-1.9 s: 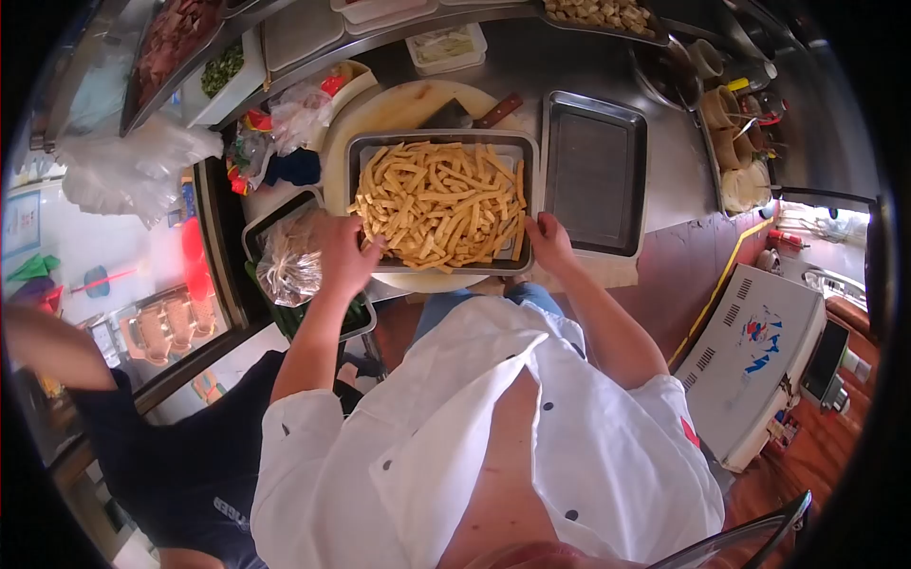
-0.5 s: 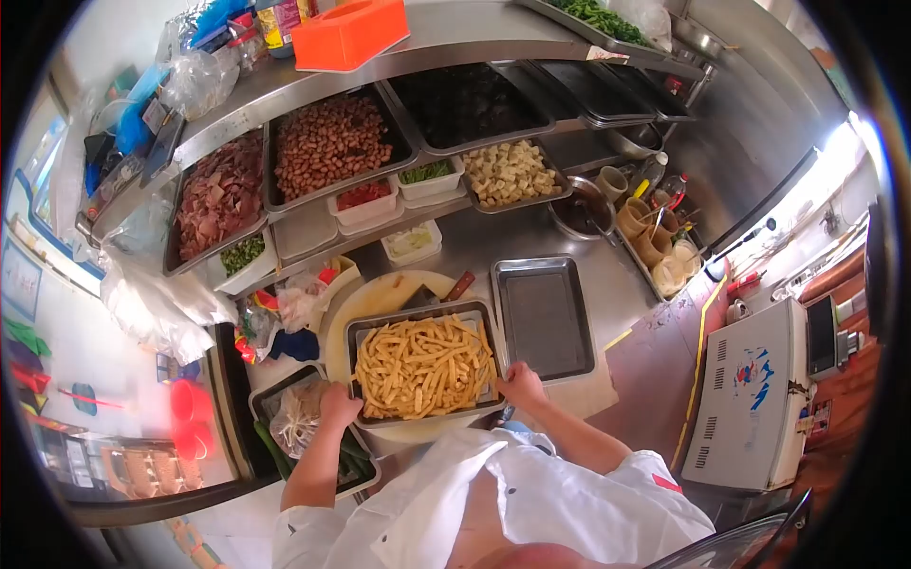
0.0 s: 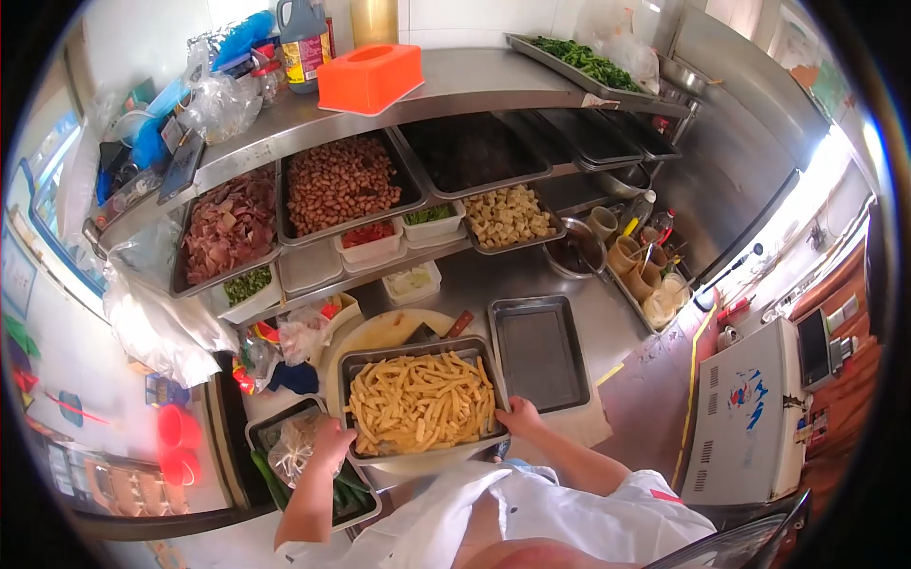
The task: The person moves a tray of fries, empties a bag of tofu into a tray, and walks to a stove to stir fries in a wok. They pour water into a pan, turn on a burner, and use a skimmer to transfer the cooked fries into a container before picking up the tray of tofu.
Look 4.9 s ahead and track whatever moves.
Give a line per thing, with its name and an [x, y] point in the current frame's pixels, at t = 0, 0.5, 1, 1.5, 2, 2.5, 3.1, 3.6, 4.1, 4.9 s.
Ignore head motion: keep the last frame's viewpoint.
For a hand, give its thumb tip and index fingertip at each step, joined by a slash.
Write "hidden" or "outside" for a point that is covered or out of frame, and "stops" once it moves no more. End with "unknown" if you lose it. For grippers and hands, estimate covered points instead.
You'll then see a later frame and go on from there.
metal tray of fries: [423, 400] [442, 380] [544, 192] [506, 67] [501, 60] [501, 60] [501, 60] hidden hidden hidden
clear plastic tofu bag: [295, 448] [295, 448] [295, 448] [295, 448] [295, 448] [295, 448] [312, 445] [366, 413] [421, 394] [404, 403]
brown fried tofu slices: hidden hidden hidden hidden hidden hidden [311, 447] [368, 408] [427, 387] hidden
left hand: [353, 432]/[349, 435] [365, 442]/[376, 421] [628, 297]/[588, 242] [558, 79]/[544, 87] [578, 204]/[542, 198] [381, 466]/[357, 459] [293, 452]/[287, 449] [356, 419]/[351, 418] [403, 410]/[400, 405] [393, 422]/[372, 402]
right hand: [498, 412]/[507, 412] [540, 341]/[540, 337] [615, 280]/[605, 280] [641, 386]/[637, 391] [618, 402]/[614, 407] [532, 398]/[529, 402] [463, 440]/[463, 442] [475, 426]/[474, 430] [478, 414]/[479, 413] [402, 388]/[405, 391]

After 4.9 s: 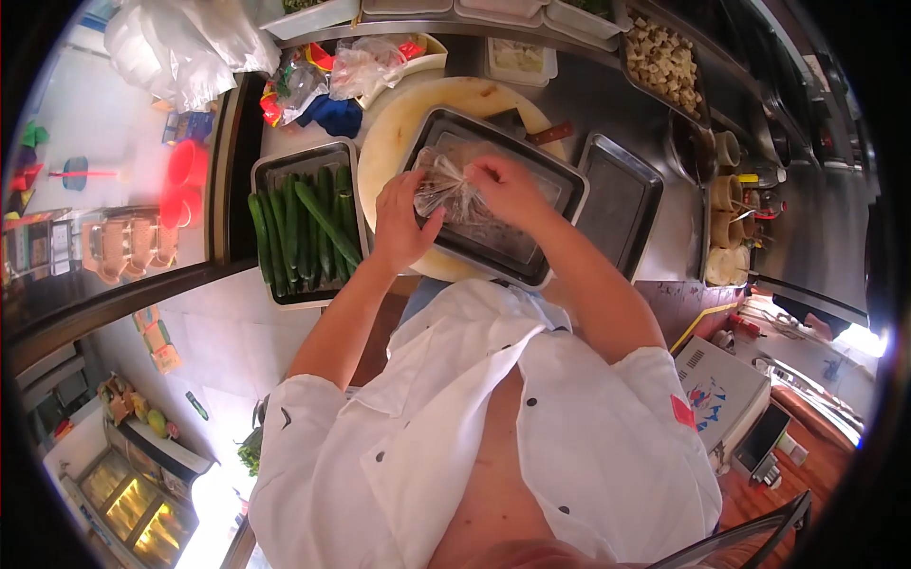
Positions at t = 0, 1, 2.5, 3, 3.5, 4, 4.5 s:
clear plastic tofu bag: [458, 189] [473, 191] [484, 196] [501, 190] [525, 196] [489, 198] [425, 156]
brown fried tofu slices: hidden [467, 189] [476, 192] [488, 179] [477, 194] stops
left hand: [438, 209]/[425, 174] [401, 213]/[392, 196] [418, 173]/[416, 191] [456, 177]/[448, 172] [475, 166]/[473, 171] [453, 171]/[456, 173] [431, 173]/[434, 150]
right hand: [470, 172]/[471, 177] [538, 218]/[546, 202] [560, 196]/[549, 207] [550, 206]/[551, 213] [569, 186]/[565, 189] [497, 155]/[494, 159] [554, 183]/[550, 166]

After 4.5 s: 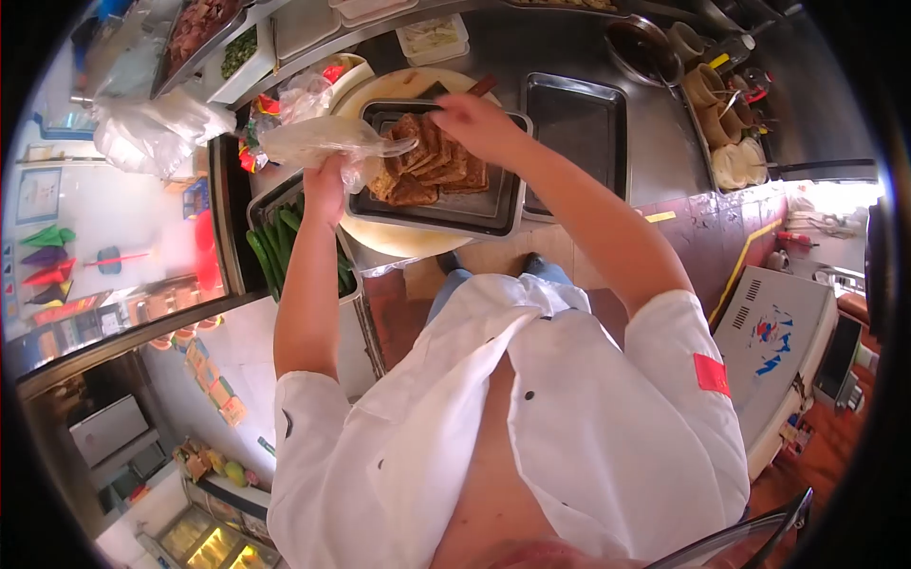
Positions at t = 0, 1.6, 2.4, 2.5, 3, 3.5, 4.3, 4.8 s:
clear plastic tofu bag: [327, 145] [290, 105] [309, 97] stops
deep rectangular steel tray: [438, 168] [438, 168] [438, 168] [438, 168] [438, 186] [544, 75] outside outside
brown fried tofu slices: [427, 162] [427, 162] [427, 162] [427, 162] [423, 188] [502, 77] outside outside
left hand: [342, 157]/[342, 139] [275, 125]/[269, 124] [307, 143]/[303, 140] [340, 173]/[338, 173] [355, 221]/[354, 223] [484, 201]/[490, 162] outside [424, 365]/[428, 367]
right hand: [438, 119]/[440, 109] [542, 243]/[539, 245] [539, 247]/[541, 248] [531, 234]/[538, 231] [524, 209]/[541, 210] [721, 110]/[706, 104] [692, 291]/[687, 290] [607, 243]/[600, 241]

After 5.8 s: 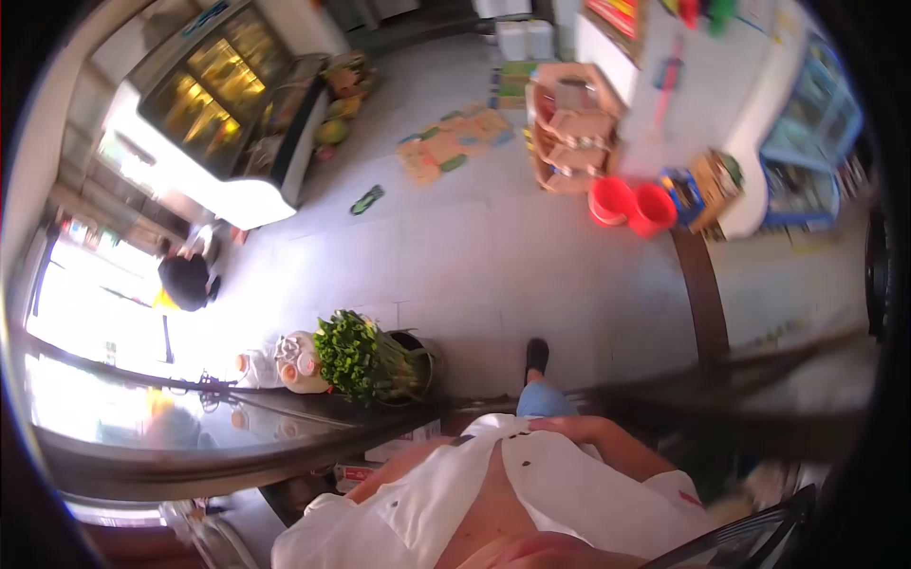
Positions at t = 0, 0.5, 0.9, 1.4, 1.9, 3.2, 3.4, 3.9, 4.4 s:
left hand: [467, 438]/[470, 431] [434, 216]/[436, 221] [395, 101]/[395, 111] [404, 49]/[403, 55] [398, 7]/[398, 12] [349, 23]/[348, 25] [345, 21]/[345, 23] [325, 10]/[325, 12] [309, 26]/[309, 28]
right hand: [535, 433]/[527, 428] [487, 184]/[491, 189] [446, 81]/[452, 84] [431, 25]/[433, 27] [413, 5]/[416, 10] [376, 2]/[378, 4] outside [370, 3]/[371, 3] [330, 12]/[332, 13]

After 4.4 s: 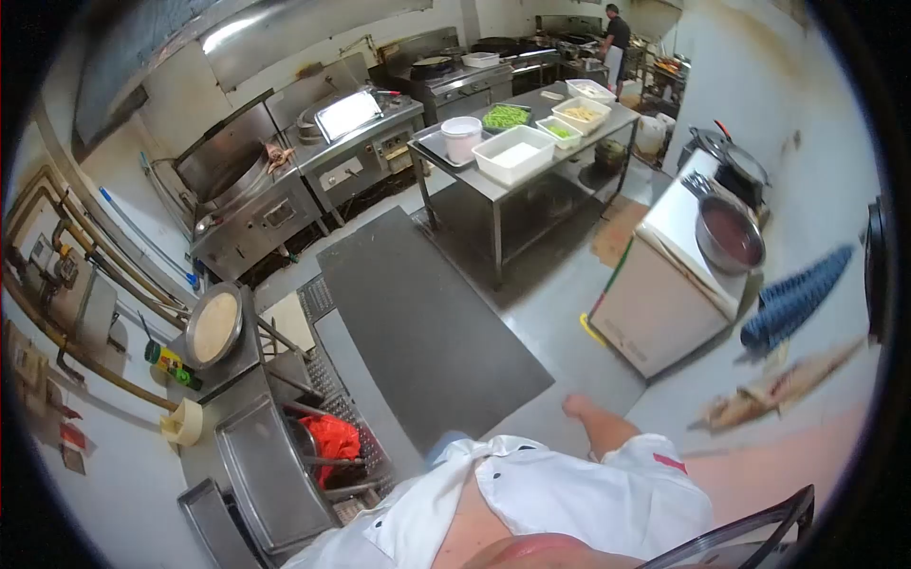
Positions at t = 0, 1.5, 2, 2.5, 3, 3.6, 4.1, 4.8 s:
left hand: [401, 451]/[398, 452] [317, 183]/[316, 186] [350, 129]/[352, 131] [379, 108]/[381, 109] [409, 101]/[411, 104] [450, 79]/[451, 81] [464, 63]/[464, 66] [482, 58]/[479, 60]
right hand: [563, 410]/[566, 411] [372, 142]/[373, 146] [371, 126]/[373, 134] [387, 110]/[387, 113] [427, 108]/[427, 110] [471, 72]/[472, 74] [495, 47]/[498, 44] [499, 47]/[500, 48]

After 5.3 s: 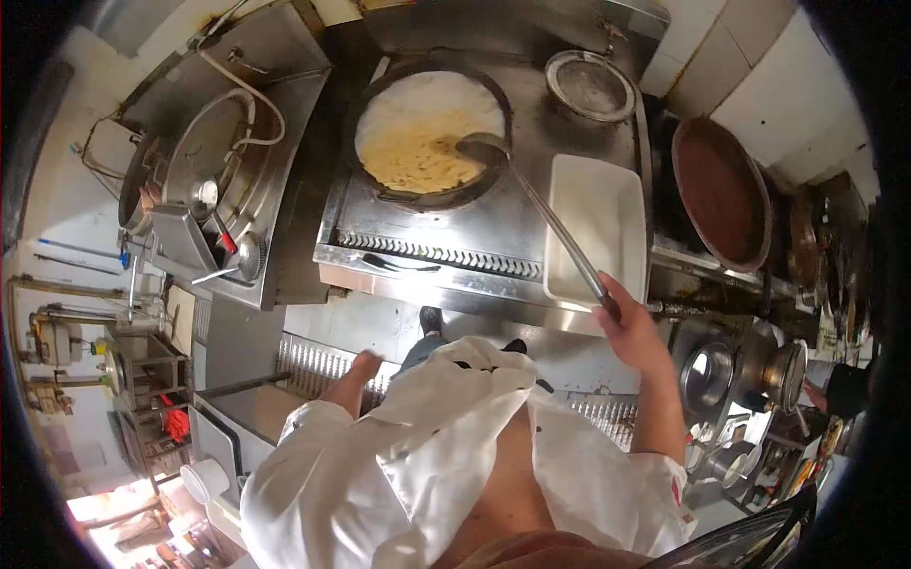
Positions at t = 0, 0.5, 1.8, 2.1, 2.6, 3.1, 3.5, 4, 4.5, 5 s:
long-handled metal ladle: [541, 211] [463, 200] [495, 141] [478, 188] [439, 194] [439, 163] [485, 144] [501, 202] [455, 193] [525, 136]
left hand: [383, 365]/[377, 363] [351, 332]/[352, 336] [349, 340]/[350, 341] [346, 331]/[346, 330] [356, 330]/[356, 331] [354, 340]/[354, 341] [354, 344]/[353, 344] [349, 335]/[350, 331] [360, 336]/[360, 335] [348, 348]/[348, 343]
right hand: [601, 314]/[606, 280] [492, 252]/[490, 216] [493, 220]/[500, 187] [491, 263]/[501, 223] [449, 246]/[452, 214] [440, 212]/[448, 188] [471, 218]/[482, 191] [528, 281]/[531, 235] [465, 241]/[470, 213] [490, 210]/[508, 188]

